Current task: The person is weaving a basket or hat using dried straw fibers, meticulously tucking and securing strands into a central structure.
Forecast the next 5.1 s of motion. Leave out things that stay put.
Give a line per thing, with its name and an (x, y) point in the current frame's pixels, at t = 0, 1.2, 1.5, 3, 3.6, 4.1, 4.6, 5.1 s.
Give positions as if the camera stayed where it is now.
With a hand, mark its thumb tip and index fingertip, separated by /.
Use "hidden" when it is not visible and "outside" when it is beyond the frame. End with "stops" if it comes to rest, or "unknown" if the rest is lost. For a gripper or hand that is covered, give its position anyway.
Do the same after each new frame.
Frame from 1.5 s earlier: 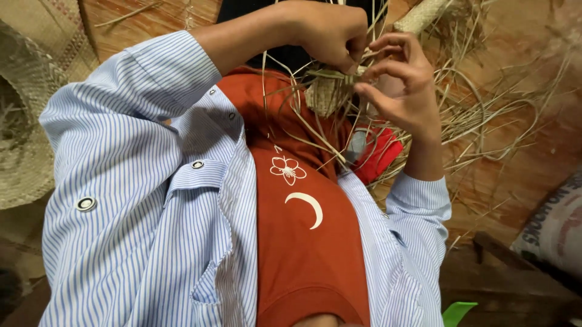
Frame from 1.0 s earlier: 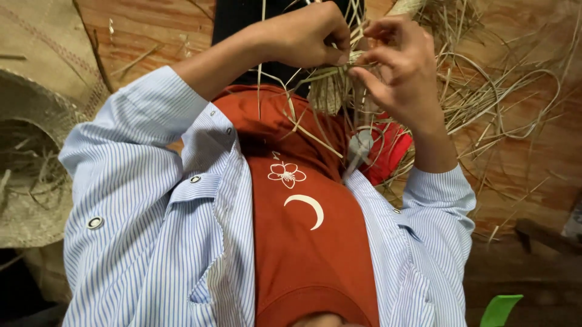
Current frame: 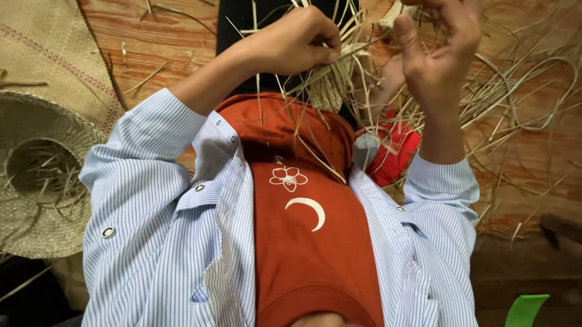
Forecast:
small unfinished straw weaving: (331, 78) (326, 87) (350, 80) (348, 99) (349, 104) (345, 105) (338, 95) (353, 61)
left hand: (328, 58)/(333, 56) (317, 70)/(323, 68) (342, 87)/(343, 84) (349, 92)/(355, 84) (348, 94)/(354, 88) (345, 93)/(350, 85) (340, 87)/(345, 74) (341, 107)/(338, 106)
right hand: (391, 16)/(404, 11) (414, 38)/(409, 37) (389, 46)/(390, 44) (375, 90)/(383, 87) (371, 95)/(380, 99) (362, 93)/(371, 94) (363, 93)/(376, 88) (375, 99)/(384, 104)

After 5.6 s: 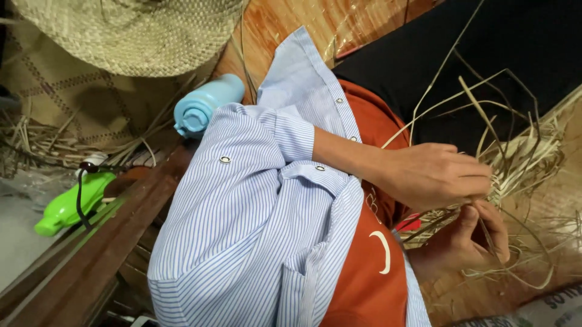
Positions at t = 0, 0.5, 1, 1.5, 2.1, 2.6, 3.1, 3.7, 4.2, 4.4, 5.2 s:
small unfinished straw weaving: (496, 182) (470, 173) (457, 181) (459, 184) (459, 184) (469, 187) (461, 183) (460, 183) (458, 181) (458, 180) (452, 177)
thin metal weaving tool: hidden hidden hidden hidden (447, 174) (449, 178) hidden hidden (461, 176) (459, 175) (453, 176)
left hand: (467, 195)/(467, 192) (340, 9)/(341, 9) (300, 22)/(293, 23) (332, 23)/(335, 18) (460, 158)/(478, 168) (462, 163)/(478, 175) (440, 163)/(465, 174) (447, 168)/(480, 181) (440, 164)/(468, 172) (430, 166)/(463, 175) (421, 162)/(456, 175)
right hand: (472, 202)/(475, 208) (508, 207)/(514, 211) (488, 203)/(497, 207) (478, 196)/(485, 201) (473, 191)/(482, 197) (472, 188)/(479, 197) (471, 188)/(475, 193) (472, 189)/(482, 193) (472, 194)/(480, 199) (474, 195)/(486, 201) (470, 193)/(482, 191)

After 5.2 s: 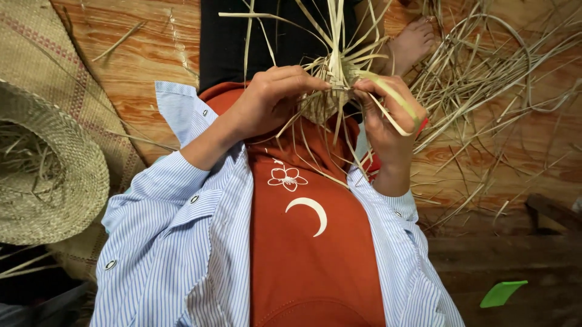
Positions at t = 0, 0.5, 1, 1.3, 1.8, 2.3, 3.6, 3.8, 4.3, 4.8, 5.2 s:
small unfinished straw weaving: (326, 93) (326, 93) (327, 91) (326, 91) (330, 94) (333, 95) (326, 87) (325, 84) (324, 85) (325, 84) (333, 83)
thin metal weaving tool: (331, 88) (329, 89) (328, 87) hidden hidden hidden (251, 108) (245, 100) (223, 89) (265, 100) (315, 112)
left hand: (298, 102)/(325, 88) (304, 95)/(322, 90) (300, 96)/(318, 88) (312, 91)/(328, 80) (326, 90)/(335, 85) (326, 94)/(334, 85) (243, 102)/(266, 104) (229, 103)/(254, 97) (209, 91)/(226, 87) (191, 72)/(208, 71) (323, 82)/(321, 78)
right hand: (352, 91)/(358, 80) (348, 91)/(357, 83) (347, 88)/(353, 86) (340, 93)/(348, 88) (344, 90)/(352, 84) (343, 88)/(351, 84) (358, 88)/(364, 81) (343, 94)/(357, 88) (343, 92)/(348, 77) stops

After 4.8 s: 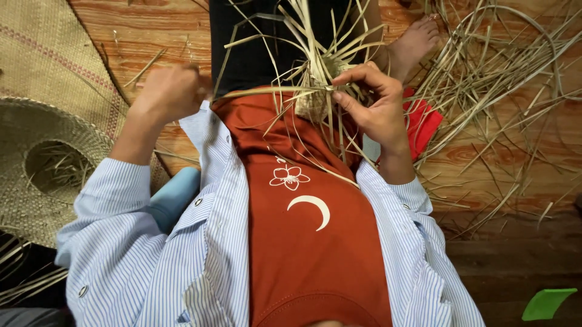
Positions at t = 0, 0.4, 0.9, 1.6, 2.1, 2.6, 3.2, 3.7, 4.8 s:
thin metal weaving tool: (264, 108) (307, 115) hidden hidden hidden (315, 111) hidden hidden (310, 82)
left hand: (197, 89)/(213, 87) (312, 86)/(310, 82) (312, 91)/(318, 85) (307, 86)/(310, 80) (318, 84)/(316, 74) (311, 82)/(308, 80) (296, 85)/(298, 84) (305, 86)/(301, 85) (311, 79)/(302, 79)
right hand: (334, 95)/(338, 82) (331, 93)/(335, 79) (335, 93)/(337, 78) (326, 93)/(333, 72) (332, 86)/(334, 79) (335, 83)/(333, 78) (328, 91)/(328, 78) (330, 90)/(329, 77) (324, 86)/(329, 80)

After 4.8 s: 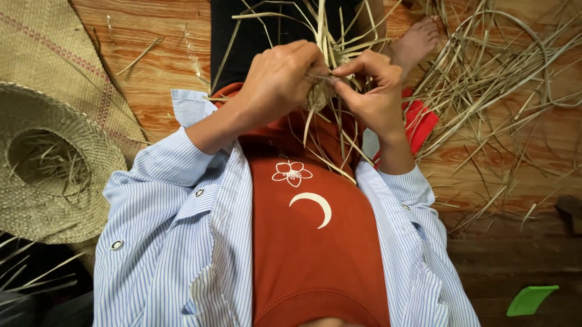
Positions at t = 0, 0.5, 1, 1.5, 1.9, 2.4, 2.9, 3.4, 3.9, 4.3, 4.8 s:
small unfinished straw weaving: (326, 85) (327, 85) (323, 87) (324, 88) (321, 89) (318, 89) (318, 90) (318, 89) (317, 86) (314, 83) (319, 89)
thin metal weaving tool: (320, 77) (330, 85) (328, 77) (333, 78) (331, 67) (316, 59) (320, 65) (317, 68) (322, 87) (304, 92) (282, 98)
left hand: (321, 74)/(312, 74) (315, 74)/(314, 69) (323, 66)/(313, 61) (324, 70)/(331, 66) (317, 67)/(327, 63) (319, 74)/(330, 67) (321, 86)/(330, 60) (314, 80)/(319, 70) (320, 74)/(320, 72) (317, 66)/(321, 63) (316, 79)/(326, 72)
right hand: (332, 82)/(338, 76) (341, 78)/(343, 75) (344, 84)/(344, 77) (348, 80)/(349, 76) (340, 87)/(345, 68) (336, 90)/(346, 83) (331, 95)/(338, 73) (328, 92)/(335, 78) (329, 86)/(345, 68) stops

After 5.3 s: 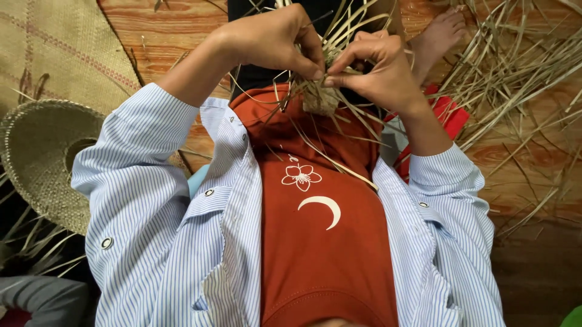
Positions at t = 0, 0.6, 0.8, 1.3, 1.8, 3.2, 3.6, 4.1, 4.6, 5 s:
small unfinished straw weaving: (321, 88) (316, 75) (320, 74) (326, 85) stops
thin metal weaving tool: (286, 98) hidden hidden hidden hidden (315, 67) (318, 63) (306, 62) (309, 62) hidden
left hand: (311, 80)/(321, 73) (327, 65)/(312, 53) (329, 51)/(311, 45) (328, 70)/(309, 64) (322, 66)/(312, 71) (327, 71)/(323, 66) (324, 66)/(319, 66) (319, 64)/(328, 59) (328, 80)/(328, 71) (322, 74)/(327, 71)
right hand: (323, 83)/(332, 73) (328, 60)/(330, 46) (335, 51)/(337, 40) (342, 61)/(338, 50) (347, 73)/(342, 61) (343, 79)/(341, 62) (339, 78)/(338, 67) (341, 77)/(343, 56) (344, 96)/(342, 80) (349, 87)/(344, 71)

